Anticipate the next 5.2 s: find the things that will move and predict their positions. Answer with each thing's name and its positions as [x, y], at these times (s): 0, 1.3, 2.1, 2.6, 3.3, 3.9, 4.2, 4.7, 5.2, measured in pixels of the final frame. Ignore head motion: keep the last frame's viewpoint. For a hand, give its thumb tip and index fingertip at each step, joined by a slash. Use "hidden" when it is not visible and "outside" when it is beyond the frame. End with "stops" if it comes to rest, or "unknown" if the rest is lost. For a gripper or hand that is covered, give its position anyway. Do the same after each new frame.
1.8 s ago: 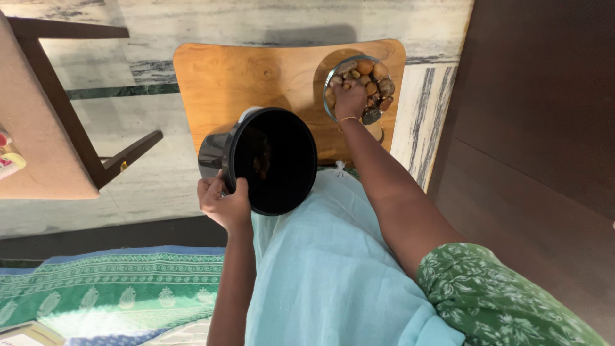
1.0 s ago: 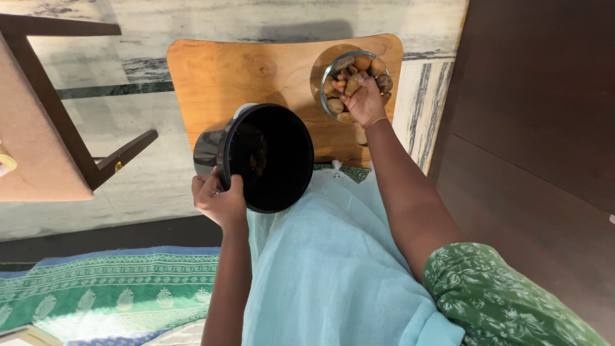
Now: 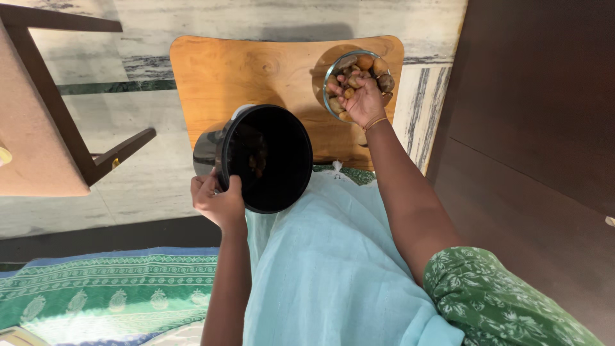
left hand: [230, 178]/[222, 196] [226, 178]/[220, 195] [227, 177]/[220, 196] [234, 168]/[228, 183] [233, 171]/[229, 187] [235, 172]/[228, 188] stops
right hand: [358, 79]/[355, 76] [361, 88]/[365, 75] [353, 89]/[359, 84] [346, 96]/[349, 82] [341, 80]/[346, 73] [333, 83]/[341, 69] [339, 83]/[343, 67] [343, 76]/[346, 60] [342, 82]/[350, 73]

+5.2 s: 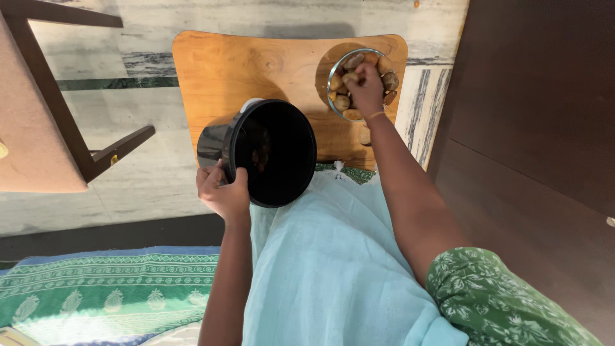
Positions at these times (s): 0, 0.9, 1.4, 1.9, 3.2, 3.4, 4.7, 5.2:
black plastic bucket: [262, 153] [259, 155] [261, 153] [263, 153] [257, 160] [260, 165] [256, 156] [255, 158]
right hand: [346, 80]/[356, 71] [342, 72]/[346, 70] [381, 82]/[382, 75] [344, 77]/[351, 71] [395, 101]/[396, 105] [373, 127]/[374, 121] [349, 98]/[348, 91] [337, 108]/[346, 98]

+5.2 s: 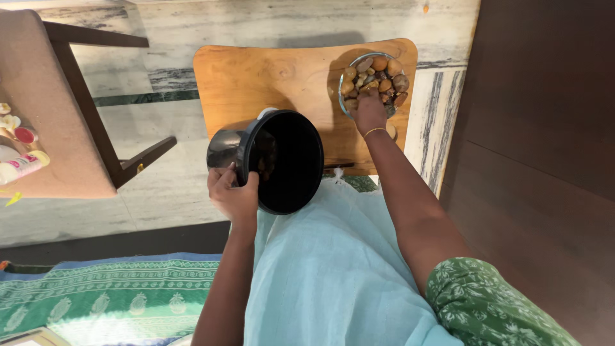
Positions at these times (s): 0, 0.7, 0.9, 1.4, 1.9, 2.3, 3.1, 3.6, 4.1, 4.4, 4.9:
black plastic bucket: [270, 161] [271, 161] [270, 160] [274, 160] [276, 159] [278, 166] [300, 276] [288, 308] [255, 322] [269, 324] [286, 292]
handful of small wet pebbles: hidden hidden hidden hidden hidden hidden [292, 245] hidden hidden hidden [273, 268]
left hand: [249, 171]/[239, 186] [249, 172]/[238, 188] [249, 170]/[239, 186] [251, 171]/[241, 187] [253, 171]/[243, 186] [255, 174]/[242, 192] [266, 276]/[241, 287] [272, 312]/[250, 319] [235, 327]/[218, 335] [233, 323]/[228, 318] [246, 289]/[236, 295]
right hand: [350, 112]/[359, 102] [356, 113]/[361, 105] [373, 104]/[381, 95] [354, 101]/[355, 92] [367, 91]/[365, 84] [420, 128]/[414, 121] [329, 244]/[313, 233] [301, 227]/[295, 203] [254, 256]/[254, 239] [263, 279]/[260, 272] [262, 278]/[259, 276]

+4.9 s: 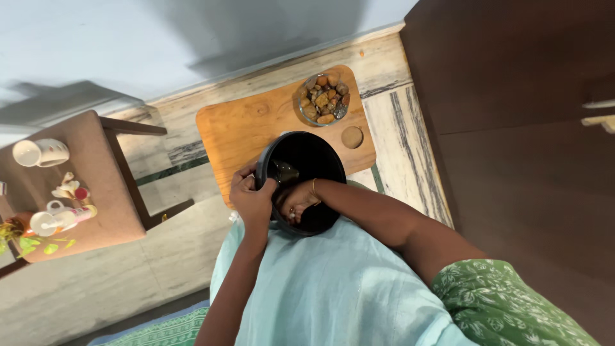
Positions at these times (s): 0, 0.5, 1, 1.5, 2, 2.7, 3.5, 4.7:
black plastic bucket: [300, 181] [286, 133] [287, 121] [282, 116] [268, 127] [263, 133] [280, 114] [287, 115]
handful of small wet pebbles: [291, 211] [353, 90] [346, 91] [346, 92] [342, 91] hidden hidden hidden
left hand: [269, 182]/[262, 192] [269, 140]/[262, 154] [268, 135]/[264, 142] [264, 130]/[260, 141] [251, 144]/[247, 158] [248, 152]/[243, 167] [263, 126]/[259, 138] [268, 127]/[265, 130]
right hand: [284, 218]/[281, 221] [355, 90]/[349, 89] [341, 89]/[338, 89] [343, 88]/[341, 87] [338, 92]/[339, 86] [339, 86]/[335, 85] [397, 71]/[389, 68] [368, 103]/[366, 81]

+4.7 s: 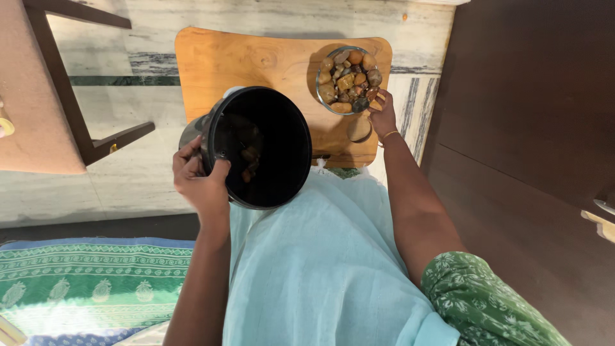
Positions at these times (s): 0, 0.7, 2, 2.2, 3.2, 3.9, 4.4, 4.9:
black plastic bucket: [253, 147] [241, 147] [242, 144] [242, 143] [241, 146] [240, 149] [239, 184] [256, 248]
left hand: [223, 160]/[218, 164] [215, 160]/[205, 178] [214, 162]/[199, 182] [215, 161]/[201, 180] [213, 163]/[201, 180] [212, 162]/[204, 166] [210, 184]/[186, 212] [227, 241]/[206, 251]
right hand: [369, 114]/[377, 86] [370, 101]/[381, 83] [352, 94]/[367, 92] [352, 91]/[365, 95] [328, 103]/[338, 105] [364, 146]/[370, 137] [415, 167]/[415, 159] [313, 212]/[300, 207]

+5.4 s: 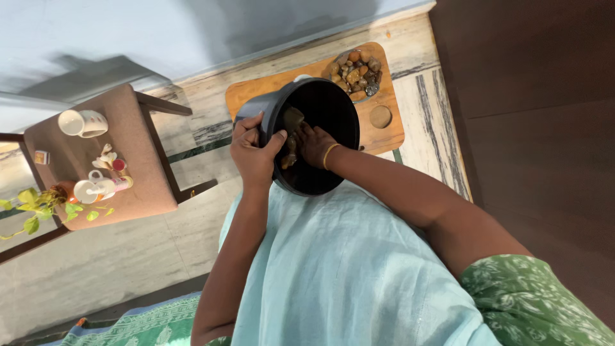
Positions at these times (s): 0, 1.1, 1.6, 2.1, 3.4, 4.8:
black plastic bucket: [303, 136] [314, 126] [337, 106] [311, 87] [294, 68] [295, 73]
handful of small wet pebbles: [289, 158] [289, 156] [324, 138] [365, 68] [364, 41] hidden
left hand: [282, 133]/[269, 149] [283, 130]/[276, 136] [304, 110]/[300, 115] [289, 92]/[280, 105] [280, 80]/[275, 92] [280, 82]/[275, 93]
right hand: [305, 153]/[296, 138] [287, 166]/[286, 165] [304, 142]/[311, 156] [356, 72]/[358, 76] [361, 48]/[365, 43] [414, 32]/[405, 28]

